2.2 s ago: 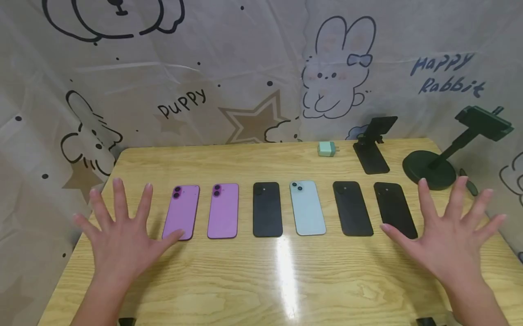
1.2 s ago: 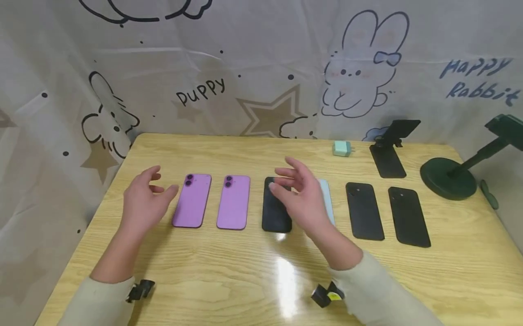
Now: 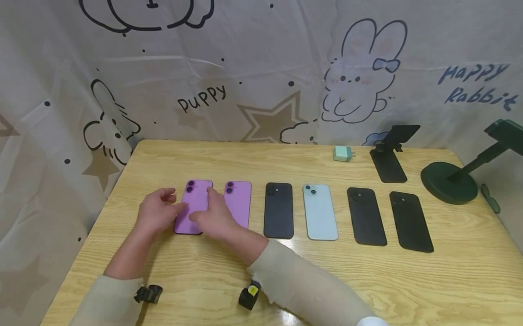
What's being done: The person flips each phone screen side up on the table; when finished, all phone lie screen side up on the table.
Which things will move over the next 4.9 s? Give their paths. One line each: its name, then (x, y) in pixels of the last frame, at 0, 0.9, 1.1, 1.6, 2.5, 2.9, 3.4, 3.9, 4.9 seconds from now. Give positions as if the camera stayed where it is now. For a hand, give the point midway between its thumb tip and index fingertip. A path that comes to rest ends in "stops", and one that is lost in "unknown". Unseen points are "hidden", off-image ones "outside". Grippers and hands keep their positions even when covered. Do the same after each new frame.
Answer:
purple phone: (193, 206) (190, 205) (187, 202) (185, 199) (181, 200) (181, 200) (184, 202) (187, 205) (188, 208)
right hand: (203, 199) (206, 201) (205, 200) (198, 199) (182, 194) (189, 197) (198, 197) (200, 202) (200, 212)

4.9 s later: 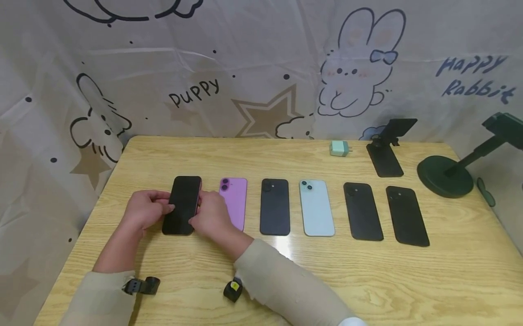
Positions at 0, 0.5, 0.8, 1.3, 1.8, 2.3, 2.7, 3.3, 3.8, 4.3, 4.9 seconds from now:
purple phone: (232, 205) (232, 205) (232, 205) (232, 205) (232, 205) (232, 205) (228, 203) (227, 200) (224, 196) stops
left hand: (175, 200) (175, 200) (175, 200) (179, 194) (210, 192) (221, 193) (218, 194) (217, 195) (216, 189) (220, 187) (225, 189)
right hand: (194, 210) (198, 207) (197, 205) (203, 207) (238, 196) (245, 194) (243, 194) (242, 195) (237, 194) (230, 195) (227, 190)

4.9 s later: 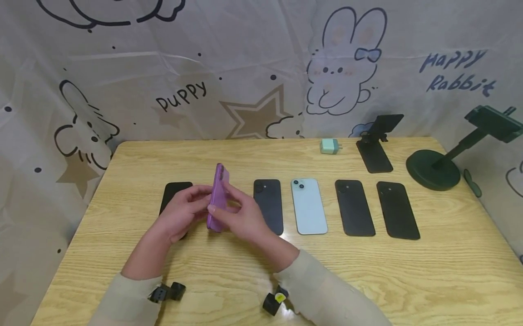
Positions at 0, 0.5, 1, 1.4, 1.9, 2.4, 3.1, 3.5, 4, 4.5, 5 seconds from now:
purple phone: (218, 197) (214, 199) (216, 202) (220, 205) stops
left hand: (217, 192) (210, 191) (207, 193) (208, 197) (207, 200) (205, 199) (207, 198) (232, 195) (253, 199) (253, 200) (257, 202)
right hand: (218, 192) (217, 194) (230, 195) (234, 197) (235, 200) (234, 200) (241, 200) (268, 199) (283, 199) stops

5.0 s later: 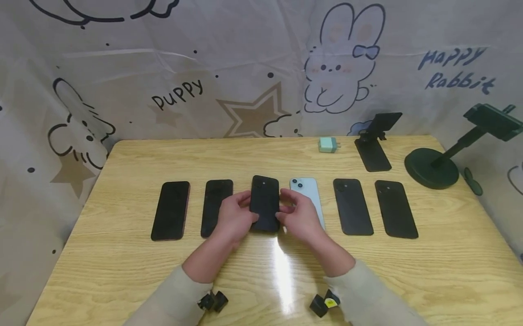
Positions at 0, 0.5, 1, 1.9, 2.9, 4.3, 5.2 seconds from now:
left hand: (254, 201) (251, 202) (253, 201) (258, 191) (252, 192) (246, 199) (260, 195)
right hand: (278, 200) (275, 201) (276, 201) (261, 194) (272, 193) (275, 199) (293, 199)

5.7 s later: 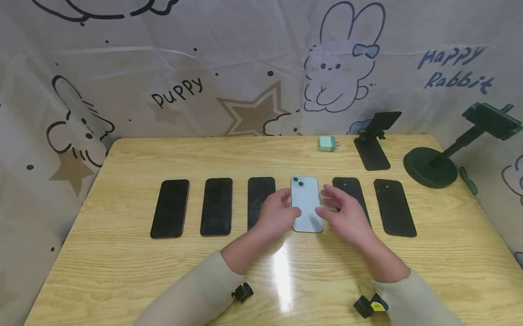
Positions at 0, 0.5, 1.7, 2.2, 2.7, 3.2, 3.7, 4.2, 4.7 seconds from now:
light blue phone: (306, 204) (307, 204) (313, 202) (320, 198) (317, 196) (318, 202) (315, 205) (311, 205) (309, 204)
left hand: (293, 198) (295, 195) (307, 193) (315, 195) (308, 193) (302, 196) (301, 199) (295, 197) (293, 196)
right hand: (318, 196) (319, 198) (313, 201) (317, 195) (326, 192) (330, 194) (326, 197) (324, 199) (322, 200)

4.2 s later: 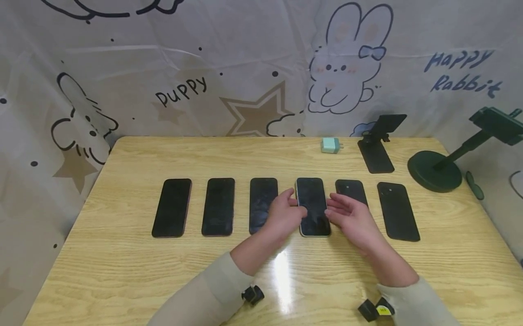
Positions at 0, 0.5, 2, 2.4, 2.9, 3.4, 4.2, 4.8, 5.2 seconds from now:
left hand: (297, 198) (295, 197) (344, 201) (344, 200) (351, 192) (357, 196) (342, 195) (344, 202) (341, 201)
right hand: (326, 201) (325, 202) (365, 198) (369, 199) (359, 201) (367, 199) stops

